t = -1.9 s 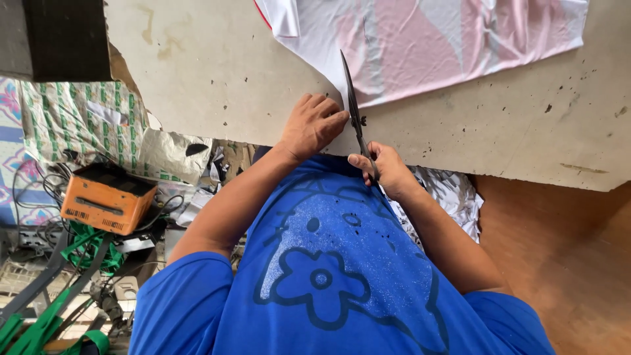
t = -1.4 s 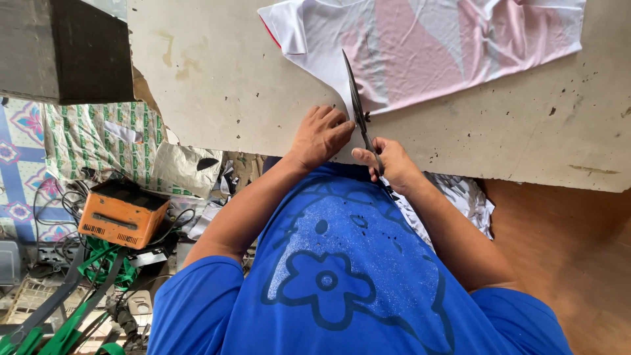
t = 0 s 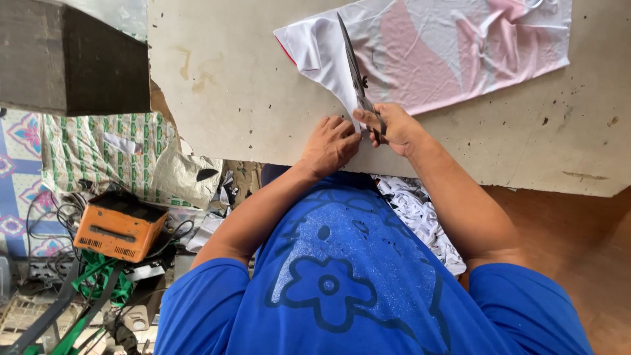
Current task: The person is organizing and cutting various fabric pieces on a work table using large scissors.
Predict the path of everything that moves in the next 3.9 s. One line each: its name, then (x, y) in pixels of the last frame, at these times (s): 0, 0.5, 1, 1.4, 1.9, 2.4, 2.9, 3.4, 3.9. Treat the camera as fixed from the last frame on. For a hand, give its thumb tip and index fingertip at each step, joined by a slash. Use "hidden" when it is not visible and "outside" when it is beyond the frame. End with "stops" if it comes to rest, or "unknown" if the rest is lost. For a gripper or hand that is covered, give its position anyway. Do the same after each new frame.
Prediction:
large black scissors: (360, 87) (356, 55) (478, 169) (486, 131) (485, 128) (483, 119) (483, 114) (482, 101) (482, 87)
pink patterned fabric panel: (424, 57) (427, 64) (444, 75) (427, 73) (415, 80) (410, 77) (407, 78) stops
white tapered scrap with red edge: (315, 54) (323, 52) (412, 46) stops
left hand: (357, 138)/(354, 141) (355, 142)/(356, 138) (385, 118)/(391, 118) (465, 102)/(469, 96) (454, 100)/(469, 98) (450, 100)/(470, 97) (453, 103)/(468, 100) (464, 101)/(465, 106) (464, 100)/(467, 104)
right hand: (351, 110)/(366, 122) (334, 84)/(347, 86) (481, 206)/(496, 203) (482, 161)/(500, 164) (480, 159)/(502, 160) (480, 153)/(504, 149) (483, 149)/(511, 141) (489, 138)/(508, 132) (492, 124)/(512, 113)

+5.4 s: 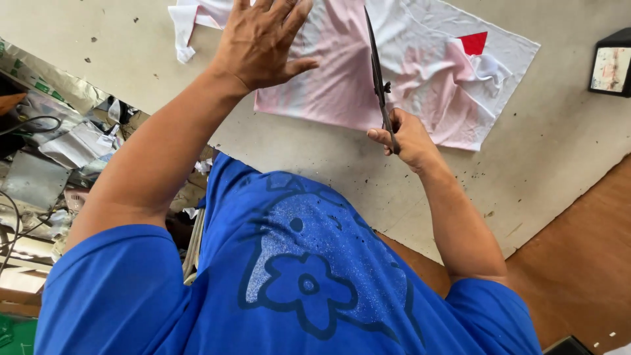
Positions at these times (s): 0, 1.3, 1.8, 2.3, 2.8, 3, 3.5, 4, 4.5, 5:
large black scissors: (381, 91) (366, 47) (377, 29) (403, 142) (356, 126) (356, 126) (358, 127) (349, 115) (346, 101) (345, 98)
pink patterned fabric panel: (320, 69) (310, 69) (299, 71) (289, 68) (279, 65) (280, 67) (280, 62) (276, 59) (273, 56) (272, 55)
white-pink fabric with red patch: (458, 84) (458, 84) (458, 84) (467, 102) stops
left hand: (321, 65)/outside (311, 65)/(302, 1) (291, 69)/(311, 1) unknown
right hand: (365, 131)/(392, 131) (345, 83)/(368, 93) (359, 68)/(377, 78) (385, 178)/(401, 179) (345, 171)/(374, 167) (345, 168)/(375, 166) (347, 168)/(379, 166) (334, 155)/(367, 156) (330, 144)/(363, 144) (331, 141)/(364, 142)

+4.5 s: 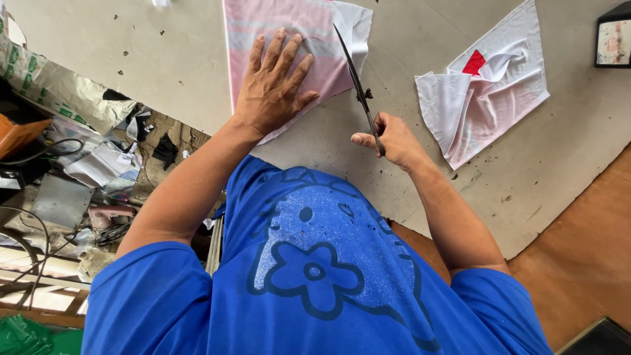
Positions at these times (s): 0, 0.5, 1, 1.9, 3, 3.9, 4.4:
large black scissors: (362, 96) (361, 93) (358, 82) (357, 75) (337, 71) (328, 69) (331, 65)
pink patterned fabric panel: (291, 59) (290, 58) (288, 58) (286, 56) (279, 70) stops
left hand: (318, 94)/(309, 57) (318, 96)/(310, 56) (318, 97)/(310, 56) (317, 97)/(309, 56) (325, 98)/(315, 65) stops
right hand: (350, 138)/(381, 135) (351, 134)/(383, 133) (348, 125)/(382, 122) (345, 119)/(381, 115) (324, 107)/(352, 116) (312, 103)/(333, 116) (317, 98)/(331, 110)

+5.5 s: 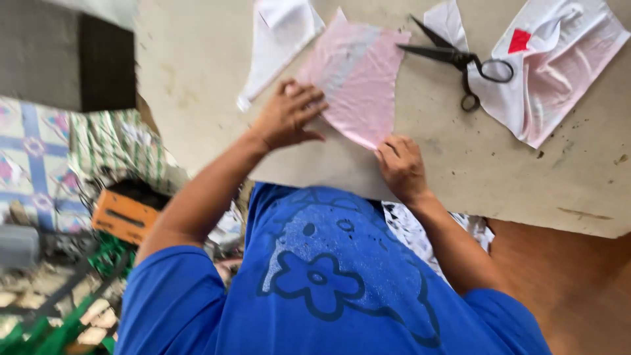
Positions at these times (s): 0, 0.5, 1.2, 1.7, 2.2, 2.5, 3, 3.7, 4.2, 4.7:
large black scissors: (461, 61) (461, 61) (461, 61) (461, 61) (401, 89) (393, 169) (588, 170) (590, 180) (590, 180) hidden
pink patterned fabric panel: (355, 81) (333, 44) outside outside stops
white tapered scrap with red edge: (278, 41) (278, 41) (278, 41) (268, 121) (274, 55) (339, 67) (329, 134) hidden hidden hidden
small white fabric scrap: (447, 24) (447, 24) (447, 24) (447, 24) (415, 48) (364, 133) (352, 169) hidden hidden hidden
left hand: (326, 140)/(326, 106) outside outside (269, 124)/(273, 86) (283, 68)/(288, 44) (359, 101)/(368, 67) (351, 151)/(356, 128) (469, 220)/(480, 222) (436, 244)/(441, 227) (265, 233)/(264, 227)
right hand: (376, 150)/(379, 148) (407, 15)/(419, 29) outside (261, 117)/(265, 106) (377, 91)/(392, 66) (376, 171)/(379, 166) (583, 163)/(595, 164) (470, 243)/(478, 229) unknown

